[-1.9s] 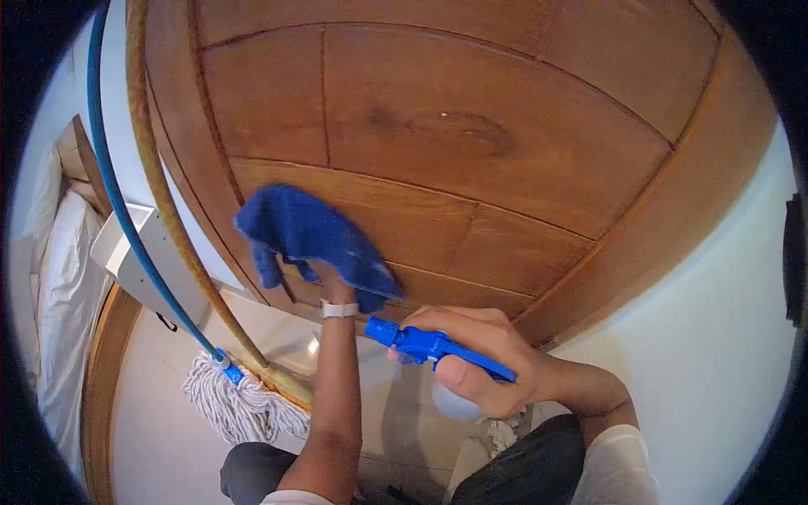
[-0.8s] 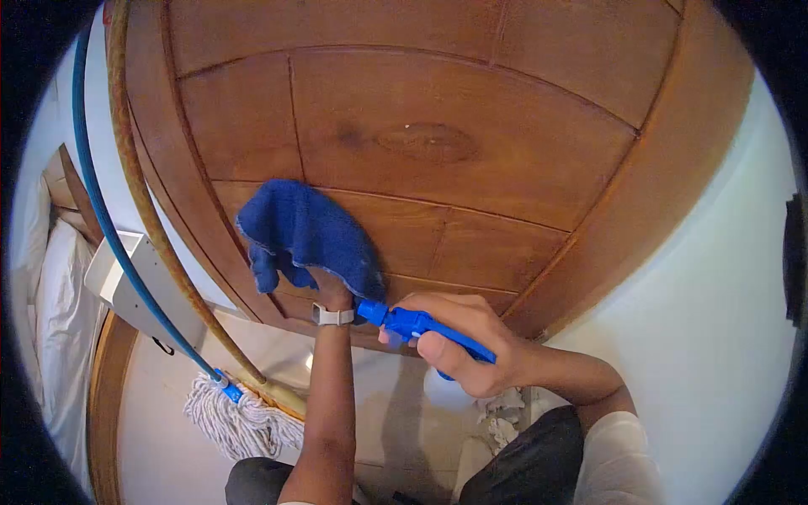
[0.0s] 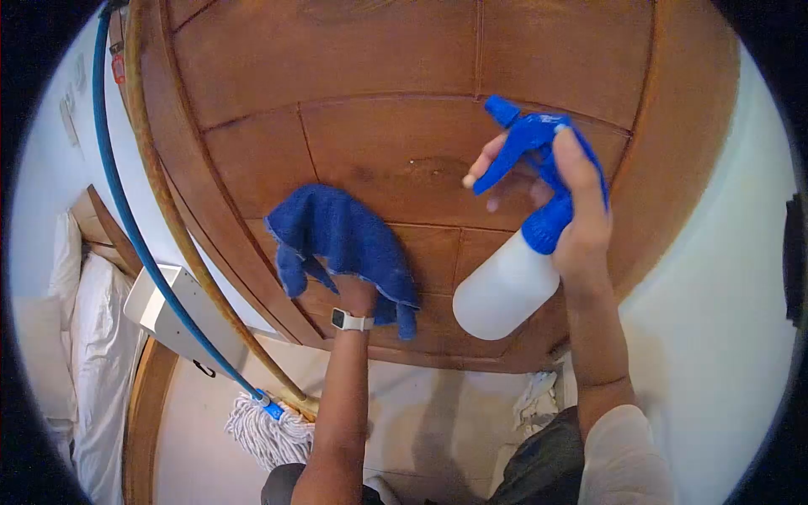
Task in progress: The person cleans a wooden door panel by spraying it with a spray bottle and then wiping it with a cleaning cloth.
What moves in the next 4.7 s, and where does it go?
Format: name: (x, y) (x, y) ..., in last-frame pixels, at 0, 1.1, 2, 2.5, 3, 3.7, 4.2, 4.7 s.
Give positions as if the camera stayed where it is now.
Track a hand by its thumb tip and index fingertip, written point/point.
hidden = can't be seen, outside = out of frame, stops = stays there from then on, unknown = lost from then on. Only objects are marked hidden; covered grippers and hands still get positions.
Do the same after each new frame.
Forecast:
blue cleaning cloth: (338, 242) (322, 229) (326, 244) (315, 247) (328, 255) (337, 228) (333, 248) (326, 232)
white spray bottle with blue trigger: (524, 252) (505, 313) (470, 309) (481, 313) (455, 314) (489, 325) (497, 303) (519, 293)
left hand: (372, 243)/(344, 219) (346, 230)/(316, 207) (370, 249)/(341, 224) (355, 239)/(325, 222) (362, 256)/(331, 230) (381, 235)/(345, 209) (352, 248)/(318, 225) (359, 240)/(322, 221)
right hand: (567, 130)/(495, 148) (510, 231)/(468, 239) (465, 230)/(428, 243) (478, 226)/(434, 241) (437, 243)/(406, 257) (469, 254)/(438, 273) (468, 239)/(453, 252) (504, 231)/(480, 246)

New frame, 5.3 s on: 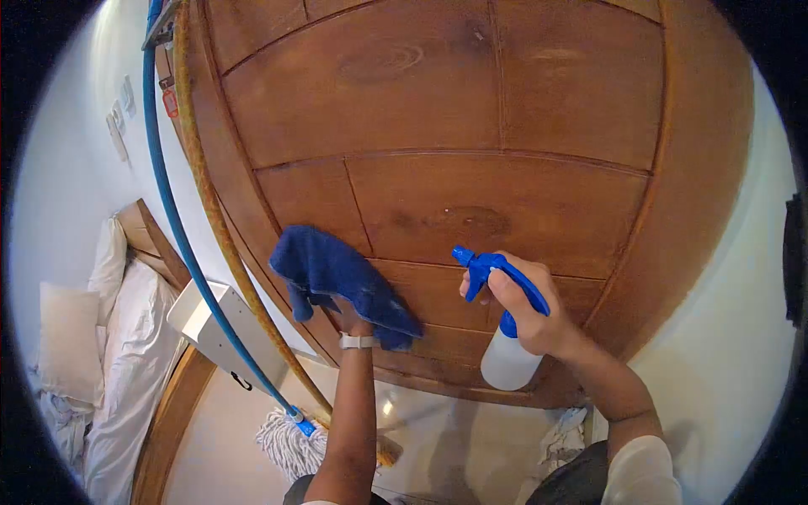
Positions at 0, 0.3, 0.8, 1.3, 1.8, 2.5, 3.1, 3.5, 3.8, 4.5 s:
blue cleaning cloth: (338, 278) (346, 270) (390, 290) (347, 284) (357, 301) (362, 307) (368, 307) (369, 307) (373, 306) (443, 308)
white spray bottle with blue trigger: (509, 333) (510, 338) (490, 338) (524, 350) (539, 310) (530, 288) (567, 278) (563, 279) (553, 278) (571, 274)
left hand: (350, 277)/(321, 266) (366, 272)/(335, 262) (419, 295)/(390, 264) (359, 280)/(336, 268) (380, 285)/(368, 278) (384, 291)/(375, 285) (387, 289)/(376, 281) (388, 289)/(377, 280) (393, 291)/(382, 281) (496, 316)/(488, 294)
right hand: (489, 273)/(475, 286) (492, 282)/(472, 293) (470, 286)/(455, 295) (512, 285)/(487, 299) (548, 221)/(507, 240) (553, 192)/(507, 214) (568, 133)/(529, 178) (566, 133)/(533, 185) (553, 134)/(536, 192) (581, 129)/(539, 177)

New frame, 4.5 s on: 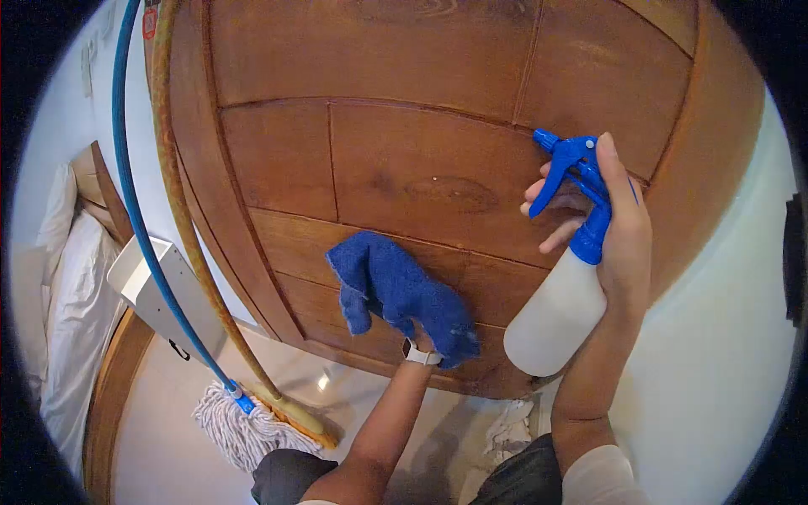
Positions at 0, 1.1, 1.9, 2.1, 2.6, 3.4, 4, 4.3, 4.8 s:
blue cleaning cloth: (401, 288) (442, 306) (364, 255) (446, 240) (482, 243) (484, 190) (468, 245) (461, 268) (451, 299)
white spray bottle with blue trigger: (571, 273) (599, 274) (601, 275) (609, 271) (623, 272) (628, 277) (573, 292) (578, 291) (551, 279)
left hand: (457, 302)/(449, 278) (455, 322)/(452, 295) (402, 267)/(410, 249) (488, 279)/(484, 246) (513, 269)/(521, 221) (525, 239)/(532, 189) unknown
right hand: (612, 131)/(549, 166) (652, 140)/(588, 163) (652, 144)/(591, 164) (658, 152)/(598, 171) (678, 159)/(616, 173) (697, 172)/(630, 175) (624, 162)/(560, 183) (623, 166)/(562, 189) (601, 158)/(542, 181)

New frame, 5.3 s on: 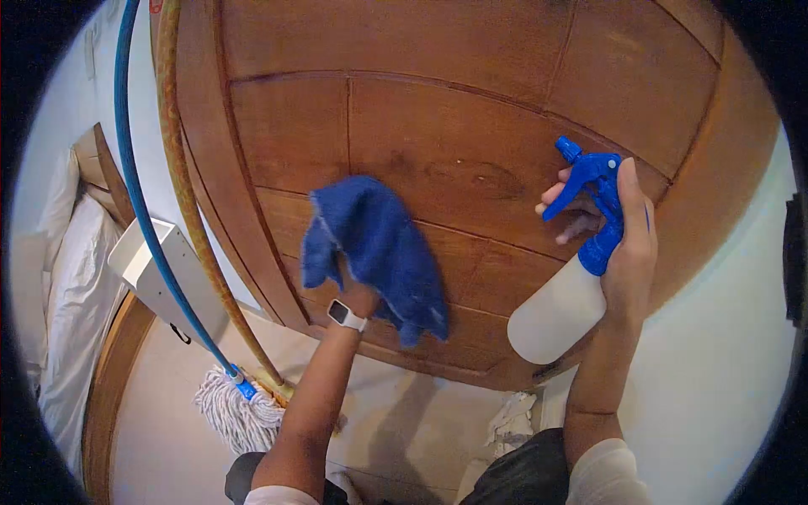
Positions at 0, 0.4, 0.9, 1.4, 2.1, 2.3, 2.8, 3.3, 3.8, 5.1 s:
blue cleaning cloth: (376, 246) (292, 231) (367, 249) (401, 277) hidden hidden hidden (302, 239) (339, 245) hidden
white spray bottle with blue trigger: (574, 275) (598, 284) (580, 281) (547, 296) (574, 279) (576, 281) (577, 283) (595, 280) (596, 278) (584, 294)
left hand: (392, 252)/(377, 219) (310, 228)/(288, 210) (415, 268)/(407, 235) (421, 285)/(417, 249) unknown
right hand: (633, 157)/(568, 174) (646, 174)/(588, 189) (640, 156)/(575, 171) (606, 164)/(543, 183) (614, 156)/(560, 174) (615, 157)/(561, 174) (621, 158)/(566, 176) (637, 161)/(582, 177) (639, 162)/(585, 178) (627, 176)/(565, 192)

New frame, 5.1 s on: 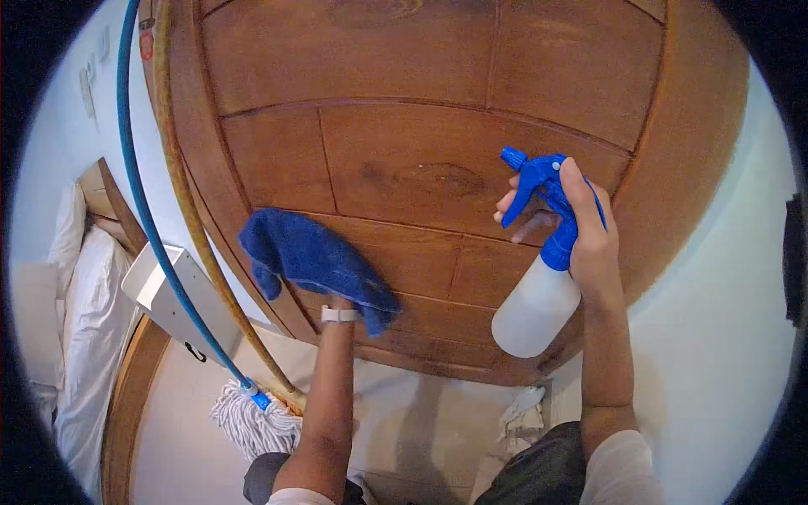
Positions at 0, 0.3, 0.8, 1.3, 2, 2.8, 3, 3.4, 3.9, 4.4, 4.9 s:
blue cleaning cloth: hidden hidden hidden hidden (418, 273) (333, 264) (290, 260) (335, 258) (426, 283) (343, 265) (336, 268)
white spray bottle with blue trigger: (545, 275) (540, 273) (536, 268) (563, 270) (568, 278) (536, 285) (544, 278) (538, 274) (532, 268) (525, 274) (548, 272)
right hand: (572, 158)/(519, 183) (571, 158)/(516, 181) (576, 149)/(519, 172) (601, 154)/(543, 179) (609, 157)/(546, 183) (583, 154)/(517, 178) (587, 152)/(522, 178) unknown

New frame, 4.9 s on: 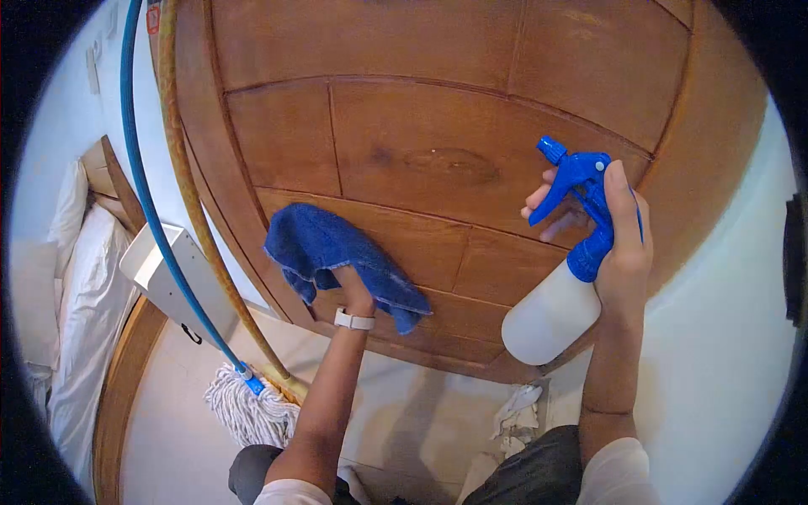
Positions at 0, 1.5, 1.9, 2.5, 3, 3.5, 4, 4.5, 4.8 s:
blue cleaning cloth: (338, 255) (314, 244) (388, 261) (369, 265) (387, 274) (405, 283) (421, 291) (294, 243) (329, 248)
white spray bottle with blue trigger: (566, 278) (558, 285) (557, 282) (528, 288) (559, 284) (561, 282) (514, 292) (526, 299) (546, 297)
left hand: (346, 249)/(329, 236) (351, 245)/(325, 228) (432, 281)/(415, 250) (392, 276)/(366, 229) unknown
right hand: (621, 159)/(554, 176) (599, 170)/(534, 190) (605, 162)/(537, 185) (572, 161)/(507, 183) (596, 168)/(536, 189) (598, 169)/(538, 189) (551, 173)/(493, 197) (557, 180)/(503, 201) (580, 181)/(523, 201)

